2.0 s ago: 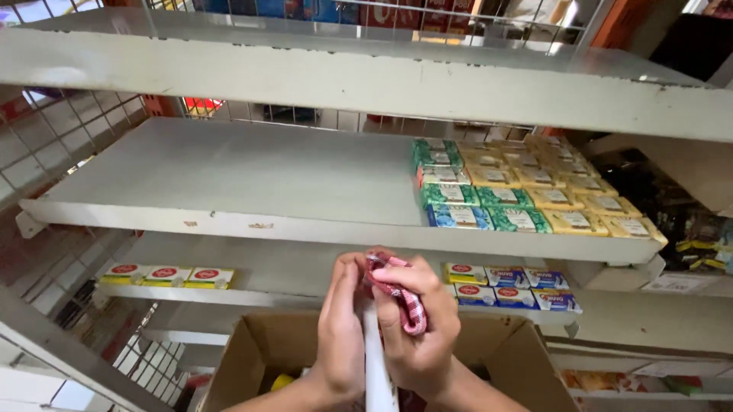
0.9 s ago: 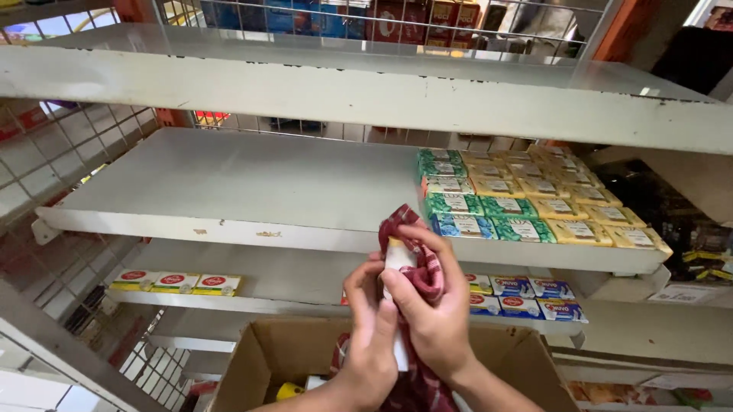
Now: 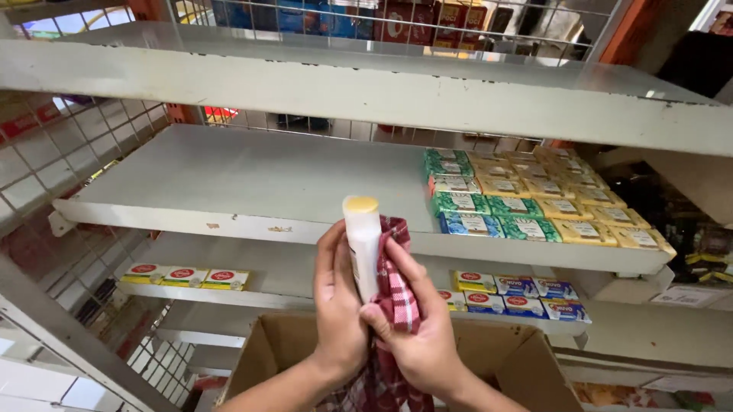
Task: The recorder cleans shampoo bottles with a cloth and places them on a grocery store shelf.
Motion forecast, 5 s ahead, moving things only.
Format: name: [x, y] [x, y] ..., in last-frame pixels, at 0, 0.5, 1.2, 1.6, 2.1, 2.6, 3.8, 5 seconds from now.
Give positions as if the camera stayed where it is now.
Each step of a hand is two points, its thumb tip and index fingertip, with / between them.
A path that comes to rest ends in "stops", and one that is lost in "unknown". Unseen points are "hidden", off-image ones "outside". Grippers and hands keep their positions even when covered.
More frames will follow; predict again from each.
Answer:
red plaid cloth: [392, 320] [444, 327] [389, 338] [407, 351] [455, 325] [435, 304] [461, 256] [438, 234]
white Pantene bottle with gold cap: [364, 250] [442, 280] [374, 249] [346, 232] [420, 319] [429, 264] [386, 237] outside
left hand: [344, 250]/[356, 222] [407, 294]/[425, 255] [340, 240]/[379, 211] [313, 233]/[365, 223] [407, 269]/[439, 302] [387, 265]/[412, 237] [355, 215]/[400, 214] [49, 55]/outside
right hand: [367, 313]/[396, 242] [450, 269]/[456, 218] [376, 330]/[386, 234] [417, 294]/[384, 268] [430, 271]/[448, 231] [398, 286]/[433, 215] [528, 140]/[536, 136] [94, 34]/[74, 0]

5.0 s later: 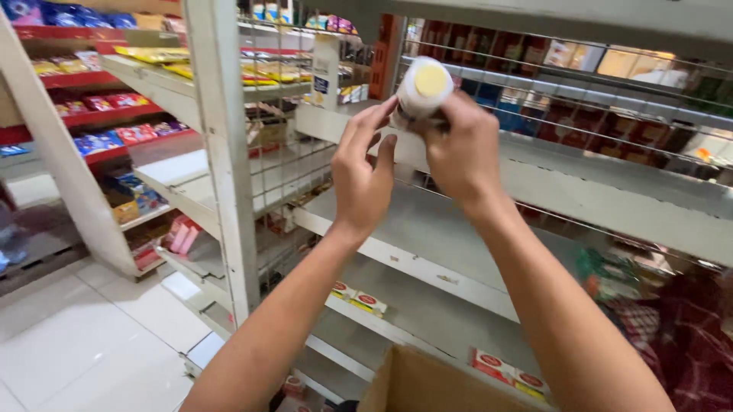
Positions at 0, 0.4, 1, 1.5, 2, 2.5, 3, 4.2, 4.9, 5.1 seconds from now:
white Pantene bottle with gold cap: [421, 94] [371, 87] [351, 84] [347, 80] hidden hidden hidden hidden hidden hidden
left hand: [396, 132]/[393, 96] [318, 94]/[298, 67] [329, 98]/[311, 81] [325, 100]/[313, 87] [323, 103]/[309, 91] [321, 103]/[307, 92] [323, 103]/[308, 91] [379, 246]/[379, 235] outside outside
right hand: [416, 122]/[416, 103] [367, 111]/[375, 107] [353, 115]/[359, 109] [337, 112]/[343, 98] [343, 116]/[345, 98] [342, 119]/[341, 102] [339, 121]/[340, 107] [431, 245]/[425, 235] outside outside

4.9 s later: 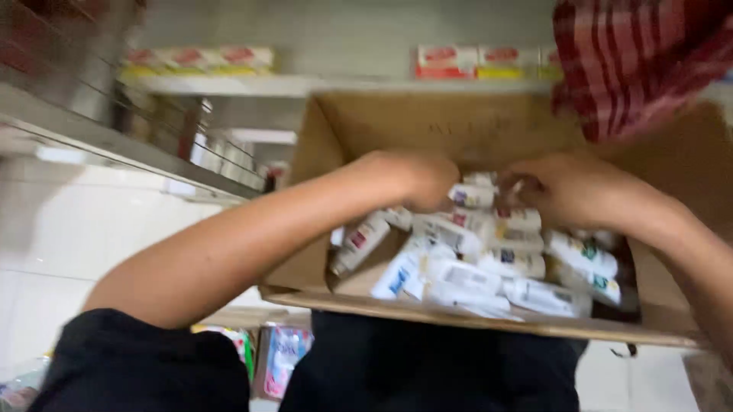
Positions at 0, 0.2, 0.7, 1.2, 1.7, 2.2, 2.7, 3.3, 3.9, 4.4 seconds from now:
red plaid cloth: [636, 57] [636, 57] [636, 57] [636, 57] [636, 57] outside outside [542, 6] [577, 76] [606, 132]
white Pantene bottle with gold cap: [472, 196] [472, 196] [491, 159] [491, 186] [545, 112] [513, 17] outside outside [640, 13] [681, 67]
left hand: [449, 213]/[434, 198] [443, 230]/[443, 211] [464, 170]/[463, 172] [458, 176]/[457, 178] [526, 145]/[515, 133] outside unknown
right hand: [516, 206]/[509, 201] [492, 211]/[489, 209] [512, 186]/[499, 141] [509, 197]/[512, 183] [564, 168]/[560, 152] outside unknown

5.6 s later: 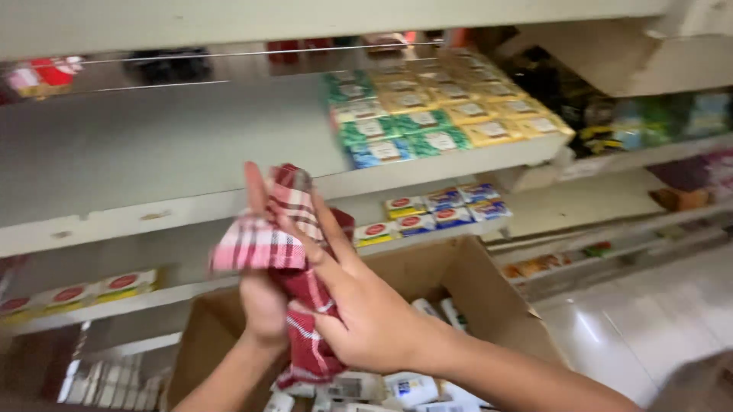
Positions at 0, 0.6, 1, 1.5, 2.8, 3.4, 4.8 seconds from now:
red plaid cloth: [295, 269] [345, 271] [355, 274] [375, 276] [387, 292] [394, 309] [367, 284]
white Pantene bottle with gold cap: [292, 235] [323, 224] [341, 218] [358, 212] [362, 243] [373, 243] [247, 239]
left hand: [275, 228]/[280, 170] [305, 250]/[314, 213] [337, 256]/[324, 241] [324, 261]/[335, 233] [300, 265]/[325, 210] [359, 286]/[361, 257] [178, 218]/[238, 173]
right hand: [319, 308]/[283, 210] [346, 244]/[342, 225] [347, 255]/[350, 227] [346, 269]/[343, 250] [335, 284]/[338, 237] [406, 213]/[381, 215] [345, 258]/[343, 223]

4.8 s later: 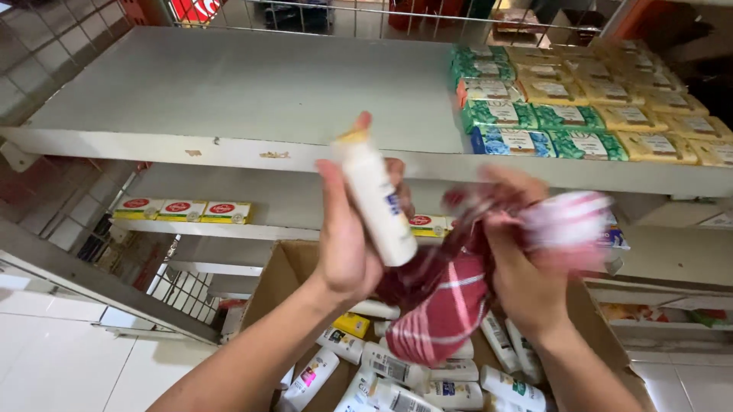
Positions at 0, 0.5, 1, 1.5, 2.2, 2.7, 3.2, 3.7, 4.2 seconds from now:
red plaid cloth: [475, 275] [487, 307] [449, 308] [468, 314] [448, 302] [546, 305] [554, 106] stops
white Pantene bottle with gold cap: [376, 199] [458, 295] [463, 205] [486, 212] [433, 199] [503, 259] [376, 122] outside outside
left hand: [324, 165]/[378, 131] [454, 253]/[455, 256] [436, 229]/[436, 209] [461, 249]/[468, 203] [411, 212]/[458, 206] [488, 268]/[497, 247] [381, 186]/[355, 95] [115, 35]/outside outside
right hand: [464, 242]/[469, 205] [490, 224]/[485, 213] [451, 237]/[464, 198] [486, 222]/[474, 214] [442, 267]/[476, 178] [565, 188]/[533, 202] outside/[610, 1] [94, 3]/outside outside

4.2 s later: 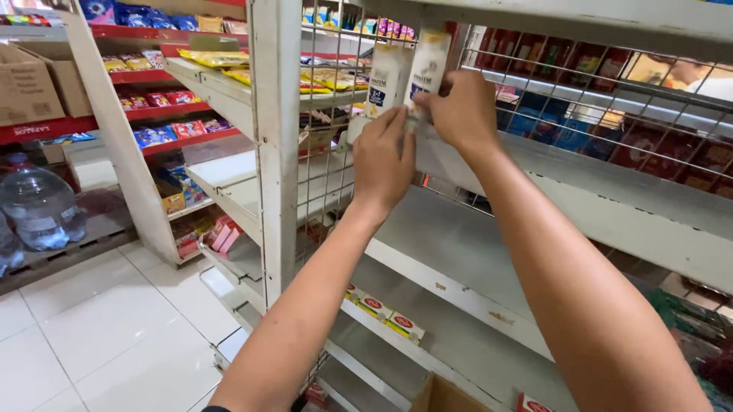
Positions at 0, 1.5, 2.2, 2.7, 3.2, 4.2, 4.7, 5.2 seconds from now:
left hand: [410, 131]/[406, 106] outside/[506, 394] outside outside outside outside outside outside
right hand: [418, 94]/[425, 90] outside outside outside outside outside outside outside

